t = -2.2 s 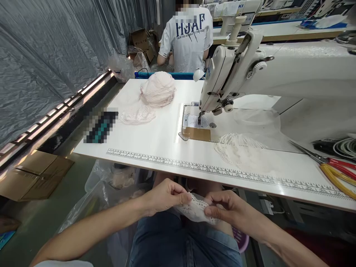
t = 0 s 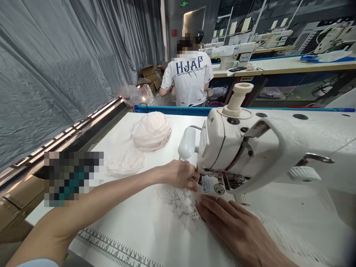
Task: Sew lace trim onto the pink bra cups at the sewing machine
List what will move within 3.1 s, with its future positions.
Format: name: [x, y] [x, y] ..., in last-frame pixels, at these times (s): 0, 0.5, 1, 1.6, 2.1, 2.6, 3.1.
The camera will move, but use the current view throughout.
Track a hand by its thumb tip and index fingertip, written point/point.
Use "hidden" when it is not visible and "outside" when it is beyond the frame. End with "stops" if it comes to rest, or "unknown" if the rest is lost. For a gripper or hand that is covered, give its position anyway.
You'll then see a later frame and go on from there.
pale pink bra cup with lace trim: [184, 203] [195, 203] [186, 195] [188, 179] [188, 170] [174, 229] outside
left hand: [199, 190]/[193, 188] [193, 197]/[194, 198] [195, 179]/[192, 181] [194, 201]/[197, 203] [200, 199]/[198, 192] [181, 210]/[178, 200] outside
right hand: [215, 215]/[197, 207] [217, 218]/[199, 204] [223, 203]/[203, 189] [218, 208]/[205, 196] [218, 199]/[206, 191] [191, 220]/[189, 211] outside

